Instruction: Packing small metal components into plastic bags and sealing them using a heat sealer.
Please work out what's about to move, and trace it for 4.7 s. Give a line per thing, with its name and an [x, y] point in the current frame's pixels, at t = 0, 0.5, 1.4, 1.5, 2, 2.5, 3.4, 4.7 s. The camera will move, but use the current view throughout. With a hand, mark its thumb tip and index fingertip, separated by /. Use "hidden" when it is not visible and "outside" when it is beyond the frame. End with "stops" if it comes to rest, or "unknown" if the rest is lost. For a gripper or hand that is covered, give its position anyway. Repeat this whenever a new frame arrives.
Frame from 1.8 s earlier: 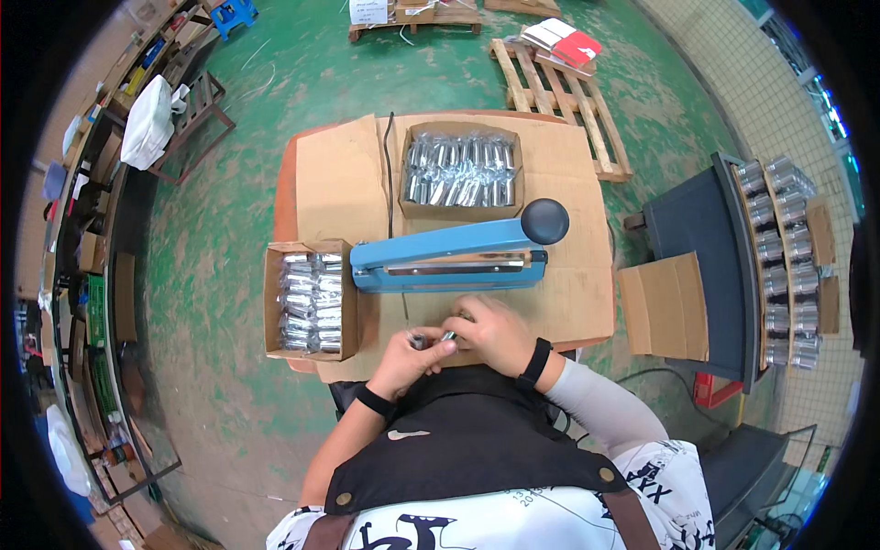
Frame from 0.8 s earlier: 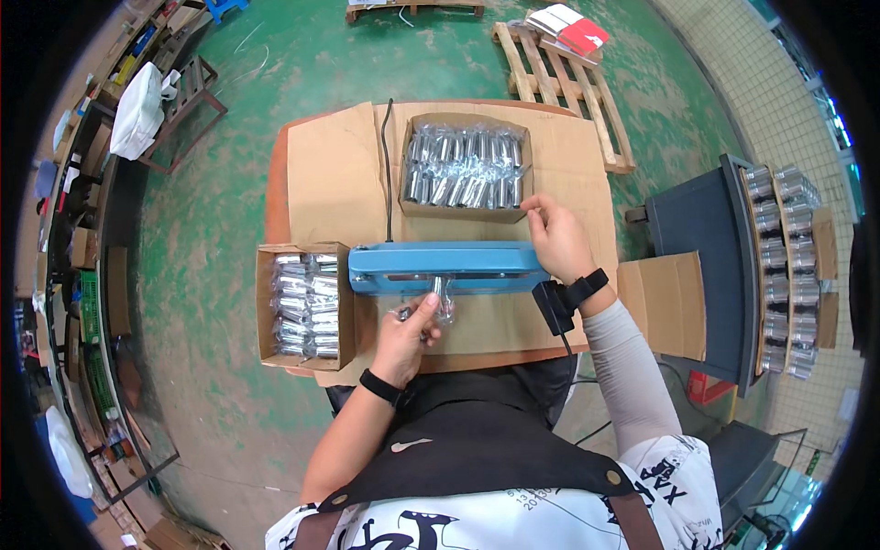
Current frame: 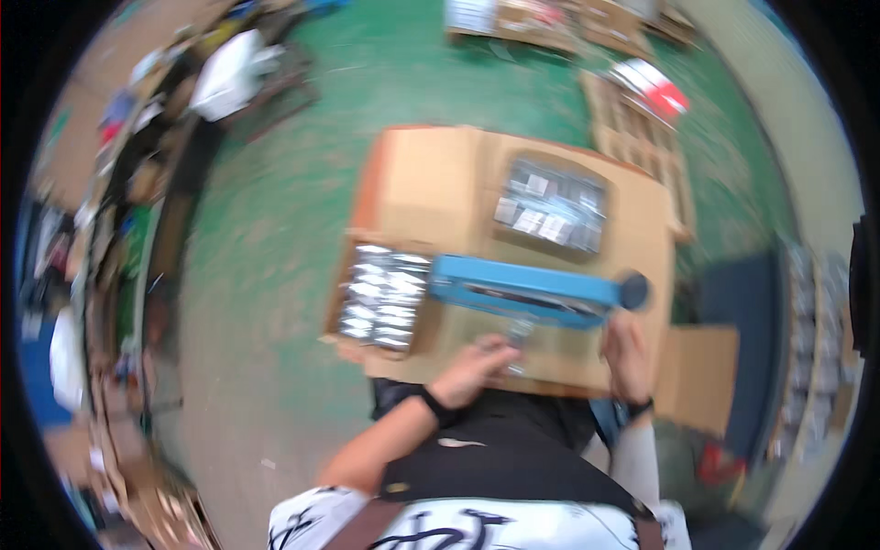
pair of bagged metal cylinders: [512, 346] [502, 348] [413, 250] [413, 239] [417, 238] hidden hidden hidden
left hand: [517, 350]/[521, 351] [508, 365]/[498, 329] [403, 362]/[396, 350] [402, 362]/[396, 351] [404, 363]/[397, 351] [404, 361]/[396, 349] [407, 362]/[397, 350] [402, 372]/[395, 351]
right hand: [621, 328]/[609, 331] [487, 357]/[476, 331] [418, 267]/[434, 255] [413, 255]/[431, 245] [415, 258]/[420, 235] [425, 249]/[426, 248] [436, 263]/[423, 259] [431, 309]/[423, 302]

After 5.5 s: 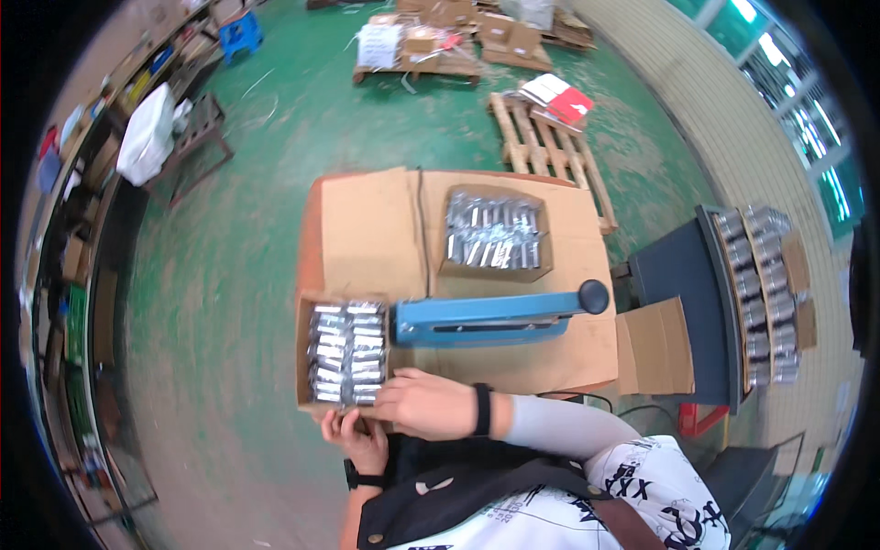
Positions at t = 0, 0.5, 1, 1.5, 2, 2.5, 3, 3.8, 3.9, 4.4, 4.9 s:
bagged chrome cylinder: hidden hidden hidden hidden [596, 229] [554, 316] [499, 406] hidden hidden hidden [484, 400]
bagged chrome cylinder: hidden hidden hidden hidden [599, 239] [550, 323] [488, 408] [463, 388] [477, 399] [458, 408] [457, 411]
bagged chrome cylinder: hidden hidden hidden hidden hidden hidden [513, 409] [497, 360] [519, 372] stops
left hand: [367, 419]/[352, 411] [350, 423]/[336, 414] [380, 421]/[355, 410] [360, 421]/[339, 403] [367, 422]/[349, 401] [514, 406]/[518, 399] [505, 418]/[514, 404] [474, 394]/[480, 389] [489, 400]/[494, 393] [484, 415]/[484, 399] [481, 413]/[481, 407]
right hand: [400, 424]/[379, 410] [532, 233]/[521, 232] [502, 267]/[486, 263] [501, 255]/[491, 248] [600, 253]/[594, 226] [516, 406]/[499, 395] [510, 407]/[494, 389] [517, 358]/[518, 343] [531, 376]/[526, 352] [486, 398]/[479, 386] [492, 385]/[487, 384]

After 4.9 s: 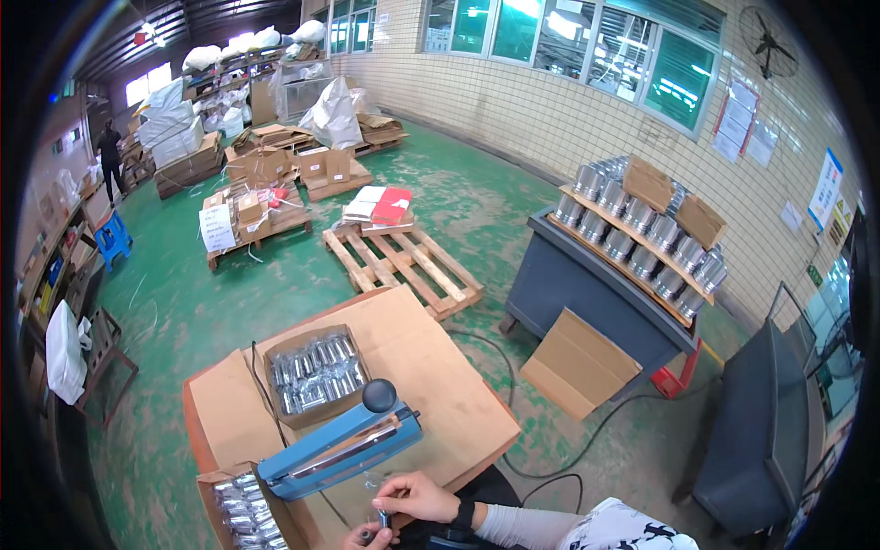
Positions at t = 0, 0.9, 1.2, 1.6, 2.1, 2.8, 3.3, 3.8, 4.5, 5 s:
bagged chrome cylinder: [385, 518] [355, 468] [343, 465] [345, 469] [345, 471] [352, 519] stops
bagged chrome cylinder: [367, 536] [340, 496] [327, 493] [330, 490] [331, 496] [335, 537] [348, 471] [340, 468] [332, 517] [322, 519]
left hand: [389, 530]/[391, 525] [364, 478]/[370, 481] [348, 472]/[352, 476] [353, 478]/[355, 480] [355, 481]/[353, 482] [348, 536]/[339, 526] [345, 475]/[358, 469] [339, 475]/[356, 481] [344, 522]/[325, 515] [422, 480]/[408, 478]
right hand: [377, 504]/[377, 504] [371, 358]/[371, 337] [351, 376]/[350, 365] [368, 384]/[365, 383] [364, 382]/[365, 380] [359, 382]/[361, 377] [349, 378]/[351, 373] [368, 380]/[371, 381] [357, 379]/[362, 375] [355, 378]/[359, 375]

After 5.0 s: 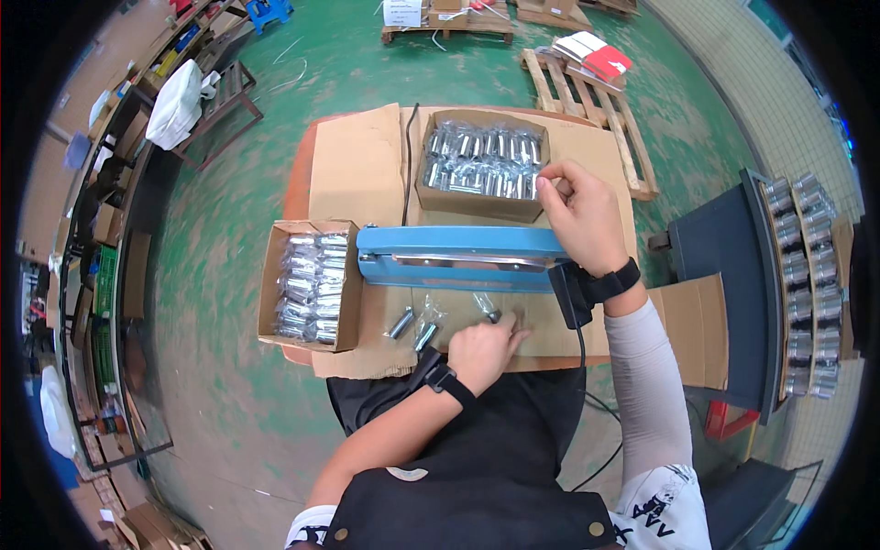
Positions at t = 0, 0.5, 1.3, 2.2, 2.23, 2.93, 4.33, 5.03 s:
bagged chrome cylinder: [491, 312] [467, 286] [456, 279] [444, 333] [447, 336] [471, 360] [298, 292] [312, 306]
left hand: [521, 335]/[508, 323] [483, 305]/[453, 281] [468, 290]/[446, 285] [451, 346]/[433, 336] [455, 351]/[435, 340] [421, 338]/[408, 316] [267, 352]/[261, 339] [296, 339]/[279, 327]
right hand: [542, 183]/[545, 183] [545, 197]/[537, 186] [563, 223]/[540, 210] [574, 295]/[558, 279] [542, 313]/[525, 300] [457, 359]/[447, 351] [299, 317]/[312, 300] [313, 318]/[309, 301]

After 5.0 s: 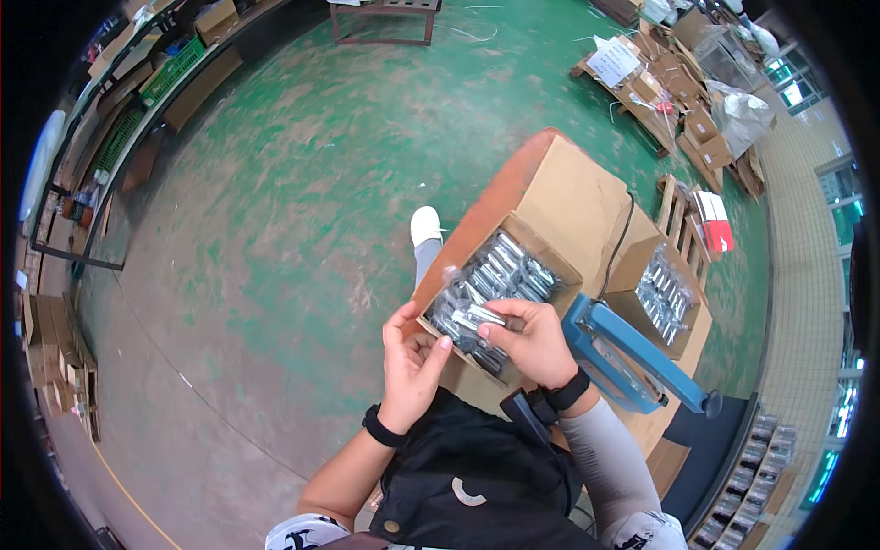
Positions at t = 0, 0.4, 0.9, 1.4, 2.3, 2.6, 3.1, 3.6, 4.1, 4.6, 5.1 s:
shallow cardboard box of bagged metal parts: [657, 296] [657, 296] [657, 296] [657, 296] [657, 296] [657, 296] [657, 296] [657, 296] [650, 295] [683, 326] [695, 350]
bagged chrome cylinder: [483, 316] [458, 315] hidden hidden hidden hidden hidden hidden hidden hidden hidden
left hand: [446, 338]/[420, 305] [440, 337]/[407, 300] [465, 353]/[458, 324] [456, 355]/[447, 323] [442, 352]/[442, 322] [444, 355]/[445, 322] [452, 359]/[444, 305] [466, 362]/[447, 302] [460, 349]/[430, 308] [457, 343]/[430, 304] [465, 526]/[505, 472]
right hand: [480, 330]/[478, 307] [463, 327]/[467, 310] [480, 300]/[480, 290] [459, 306]/[474, 296] [439, 306]/[435, 295] [469, 287]/[475, 279] [446, 285]/[447, 281] [720, 419]/[720, 416] [674, 322]/[676, 319] [674, 384]/[683, 380] [676, 381]/[679, 367]

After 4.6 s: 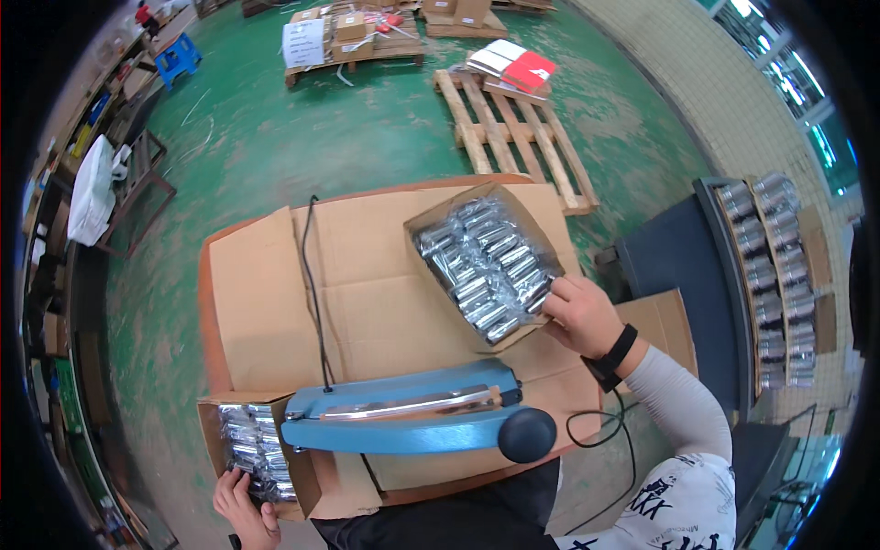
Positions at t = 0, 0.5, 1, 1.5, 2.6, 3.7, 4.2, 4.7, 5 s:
shallow cardboard box of bagged metal parts: [484, 267] [522, 281] stops
bunch of bagged metal cylinders: hidden hidden hidden [524, 294] [459, 492] [460, 535] [450, 531] [435, 511] [417, 456]
left hand: [268, 501]/[245, 479] outside outside unknown
right hand: [549, 323]/[553, 314] [545, 323]/[532, 307] [543, 322]/[515, 303] [549, 307]/[532, 297] [484, 532]/[493, 524] [444, 533]/[442, 530] [430, 526]/[428, 522] [447, 473]/[443, 466] [617, 442]/[610, 421]

